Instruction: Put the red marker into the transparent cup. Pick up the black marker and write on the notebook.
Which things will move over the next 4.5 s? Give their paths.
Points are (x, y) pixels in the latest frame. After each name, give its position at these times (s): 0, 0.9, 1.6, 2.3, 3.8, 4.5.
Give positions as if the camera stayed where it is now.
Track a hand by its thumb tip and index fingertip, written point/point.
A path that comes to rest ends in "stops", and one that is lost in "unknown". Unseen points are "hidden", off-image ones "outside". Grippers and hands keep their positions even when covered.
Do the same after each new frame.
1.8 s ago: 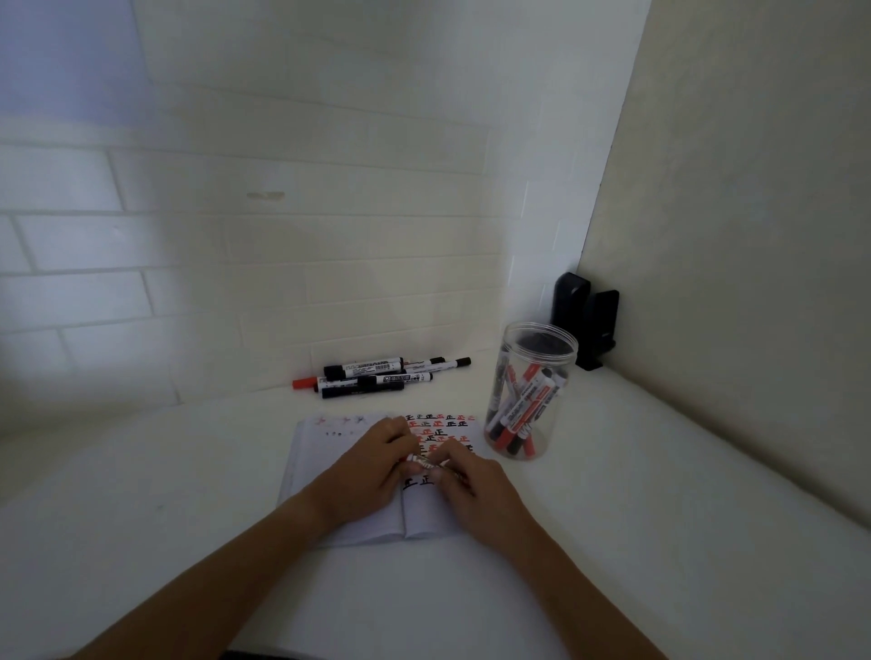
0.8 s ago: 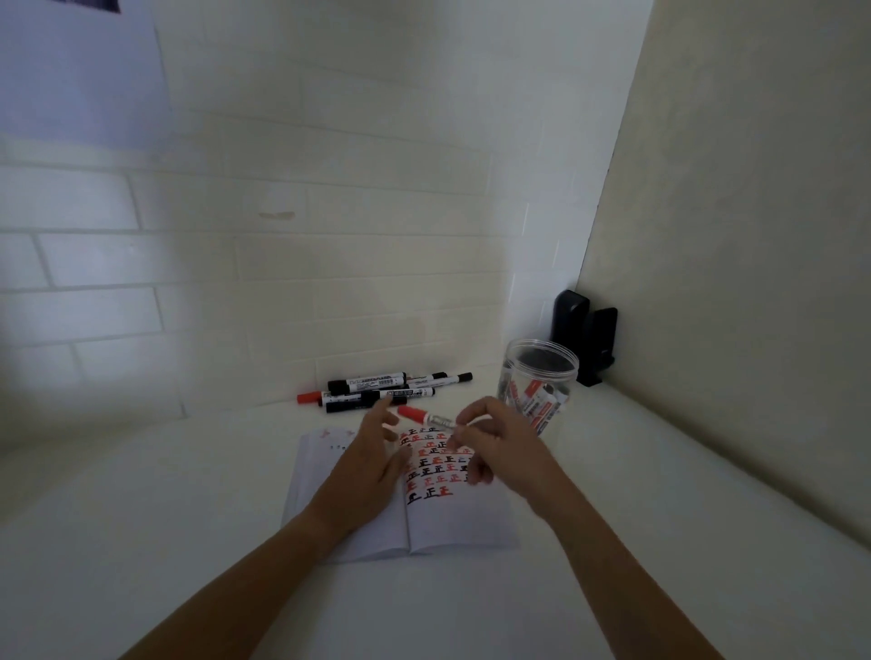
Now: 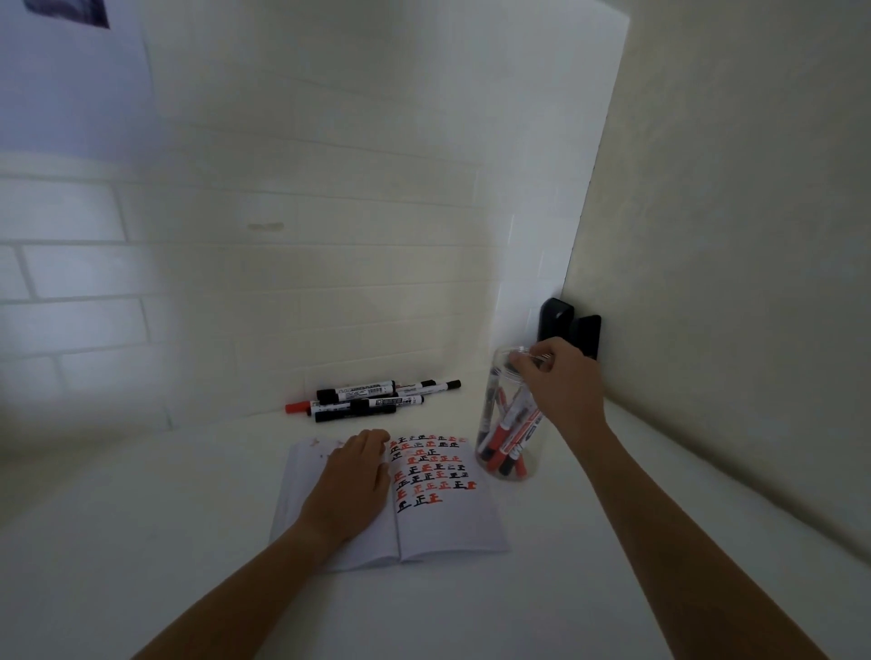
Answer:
red marker with white barrel: (531, 359) (527, 410) stops
black marker with white barrel: (388, 401) (388, 401) (384, 406) (373, 409) (415, 468) (461, 438)
left hand: (386, 460)/(389, 439) (359, 431)/(370, 407) (367, 418)/(368, 403) (370, 424)/(360, 404) (420, 461)/(414, 475) (403, 458)/(408, 461)
right hand: (515, 351)/(530, 352) (430, 478)/(427, 480) (429, 476)/(429, 477) (430, 473)/(432, 476) (419, 480)/(417, 471) (460, 452)/(447, 432)

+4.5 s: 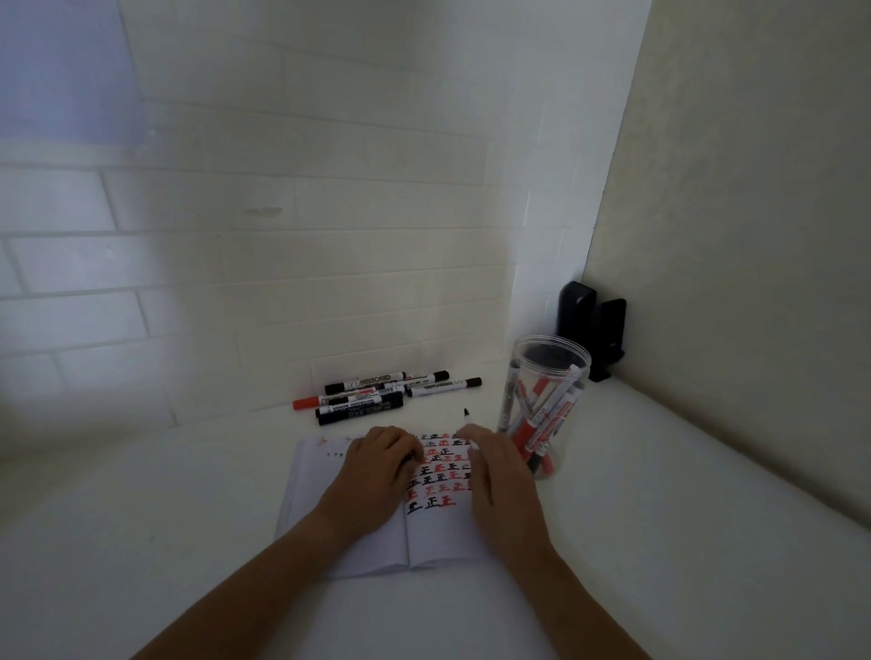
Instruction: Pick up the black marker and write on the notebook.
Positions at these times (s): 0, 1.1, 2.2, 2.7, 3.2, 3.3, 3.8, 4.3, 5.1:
black marker with white barrel: (474, 435) (503, 468) (502, 468) (506, 466) (497, 474) (497, 475) (472, 479) (455, 476) (445, 484)
left hand: (413, 455)/(420, 458) (417, 460)/(428, 448) (416, 460)/(428, 448) (405, 461)/(411, 451) (415, 457)/(422, 459) (413, 457)/(422, 458) (429, 474)/(439, 467) (427, 465)/(439, 461) (429, 472)/(428, 480)
right hand: (473, 450)/(459, 428) (474, 473)/(486, 487) (469, 476)/(486, 483) (474, 475)/(492, 483) (468, 456)/(467, 464) (466, 459)/(465, 465) (457, 460)/(443, 466) (452, 473)/(456, 469) (437, 482)/(447, 490)

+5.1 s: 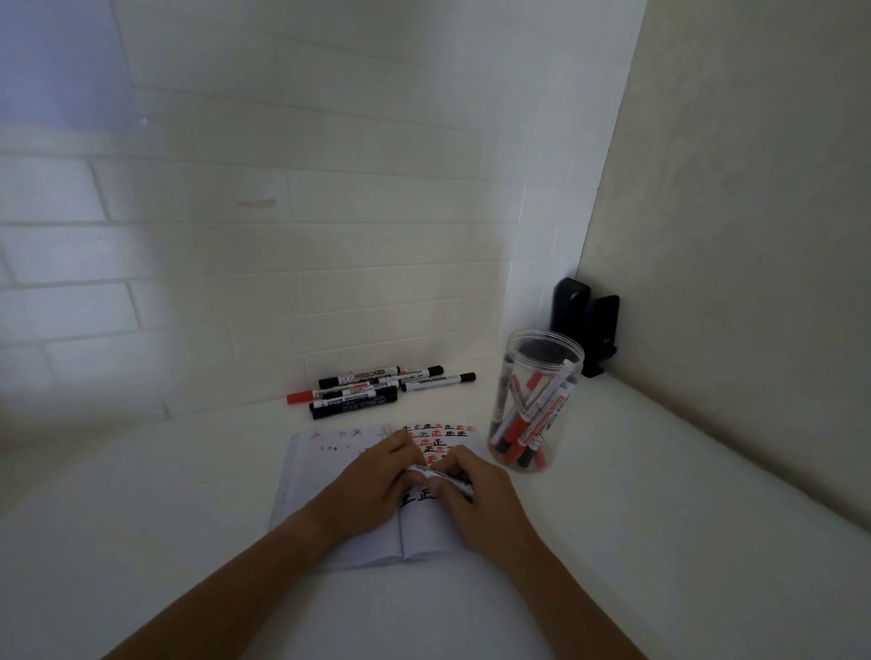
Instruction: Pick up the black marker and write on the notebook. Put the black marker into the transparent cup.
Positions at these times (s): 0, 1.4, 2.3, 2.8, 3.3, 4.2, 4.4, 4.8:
black marker with white barrel: (438, 476) (511, 408) stops
all-black marker: (354, 404) (354, 404) (362, 395) (452, 456) (454, 446) (428, 465) (431, 462) (441, 471)
left hand: (422, 465)/(422, 474) (410, 455)/(415, 449) (348, 409)/(352, 398) (434, 427)/(441, 435) (421, 453)/(417, 449) (420, 461)/(426, 459) (414, 459)/(416, 456) (409, 464)/(424, 441)
right hand: (430, 475)/(440, 483) (475, 401)/(475, 406) (445, 466)/(448, 470) (442, 472)/(441, 434) (463, 448)/(480, 427) (438, 471)/(434, 460) (446, 464)/(450, 451) (437, 480)/(436, 466)

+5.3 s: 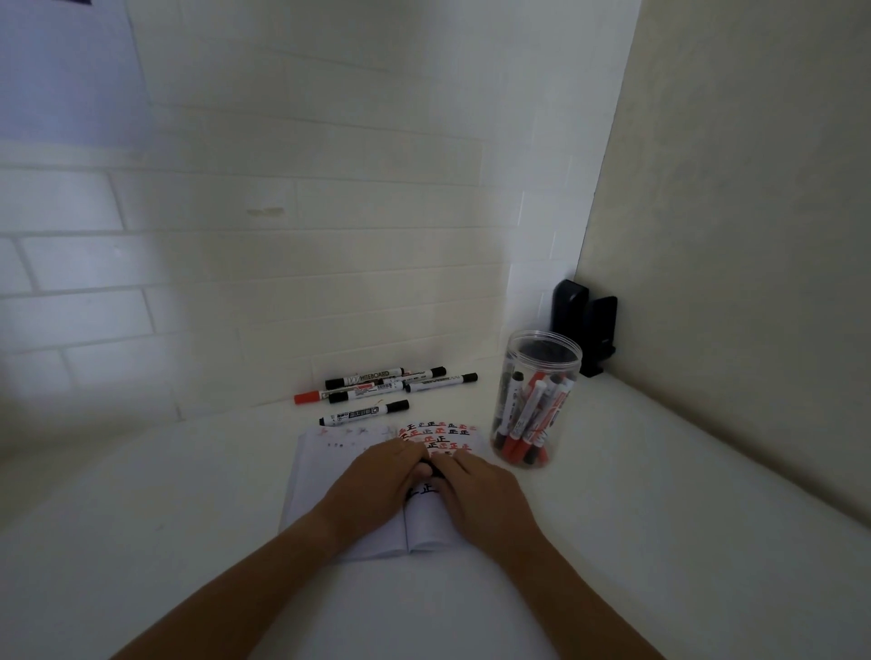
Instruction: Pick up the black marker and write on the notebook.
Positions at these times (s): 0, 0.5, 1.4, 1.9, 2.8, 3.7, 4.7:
all-black marker: (434, 468) (453, 468) (501, 448) (510, 462) (507, 463) (517, 456) (457, 448)
left hand: (430, 459)/(424, 468) (416, 449)/(413, 458) (423, 466)/(424, 457) (416, 470)/(423, 456) (418, 465)/(424, 457) (417, 464)/(425, 453) (418, 458)/(426, 448)
right hand: (435, 474)/(430, 462) (442, 464)/(453, 469) (488, 442)/(477, 461) (487, 464)/(493, 473) (488, 467)/(494, 475) (492, 458)/(497, 468) (475, 444)/(468, 443)

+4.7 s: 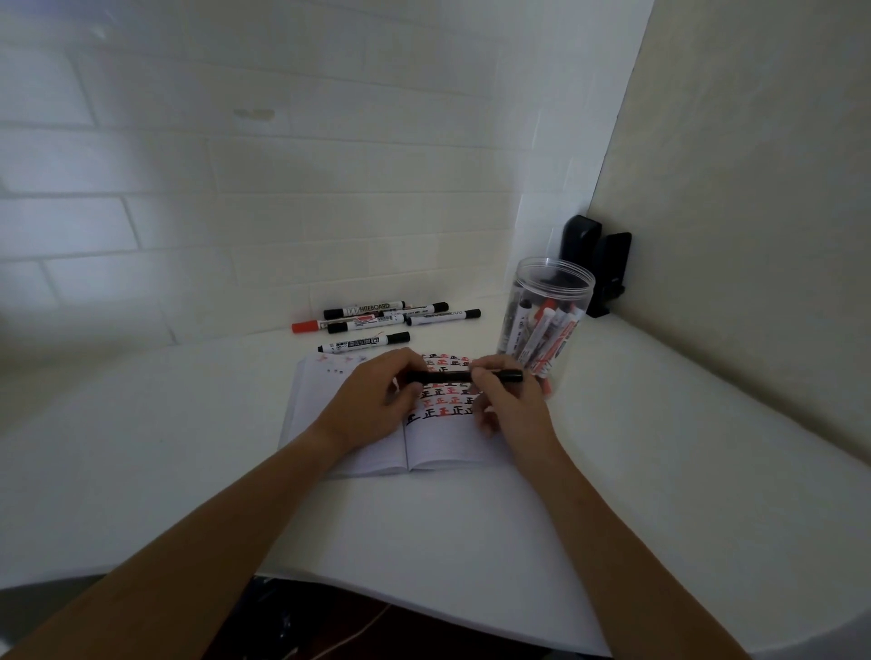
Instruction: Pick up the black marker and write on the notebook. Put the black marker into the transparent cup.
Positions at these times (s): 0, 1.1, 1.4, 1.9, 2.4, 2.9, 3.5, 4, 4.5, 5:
all-black marker: (460, 376) (449, 391) (472, 368) (588, 237) (531, 321) (528, 327) stops
black marker with white barrel: (365, 343) (365, 343) (365, 343) (365, 343) (365, 343) (365, 343) (365, 339) (419, 365) (438, 370) (454, 393)
left hand: (420, 383)/(428, 373) (417, 380)/(426, 376) (419, 375)/(416, 341) (417, 386)/(418, 366) (417, 387)/(417, 368) (402, 368)/(405, 356) (368, 338)/(369, 335) (407, 339)/(418, 318) (390, 358)/(391, 350) (425, 381)/(421, 389)
right hand: (479, 371)/(472, 370) (465, 382)/(474, 413) (478, 361)/(489, 364) (595, 222)/(619, 222) (533, 256)/(553, 276) (459, 383)/(463, 385) (455, 391)/(458, 385) (448, 394)/(451, 372) (466, 380)/(468, 368) (434, 392)/(433, 384)

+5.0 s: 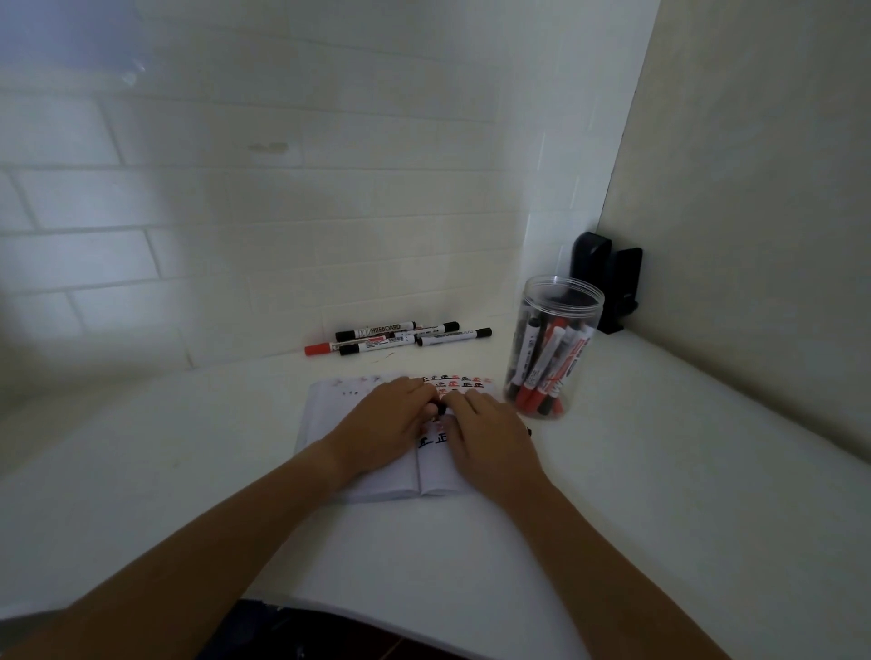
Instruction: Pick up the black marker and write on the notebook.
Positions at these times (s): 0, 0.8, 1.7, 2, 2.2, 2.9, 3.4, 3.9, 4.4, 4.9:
black marker with white barrel: (465, 414) (460, 413) (526, 376) (540, 395) (542, 400) (541, 402) (537, 401) (537, 400) (535, 398) (482, 414)
left hand: (436, 402)/(432, 411) (422, 397)/(426, 405) (415, 413)/(425, 391) (417, 413)/(426, 392) (418, 416)/(426, 394) (419, 416)/(426, 392) (418, 415)/(426, 393) (418, 415)/(426, 394) (409, 405)/(419, 392) (417, 414)/(428, 403)
right hand: (445, 414)/(444, 405) (440, 410)/(462, 424) (505, 379)/(495, 397) (507, 398)/(508, 410) (513, 413)/(518, 428) (510, 416)/(517, 425) (509, 414)/(517, 429) (508, 417)/(520, 421) (501, 392)/(512, 390) (468, 403)/(456, 405)

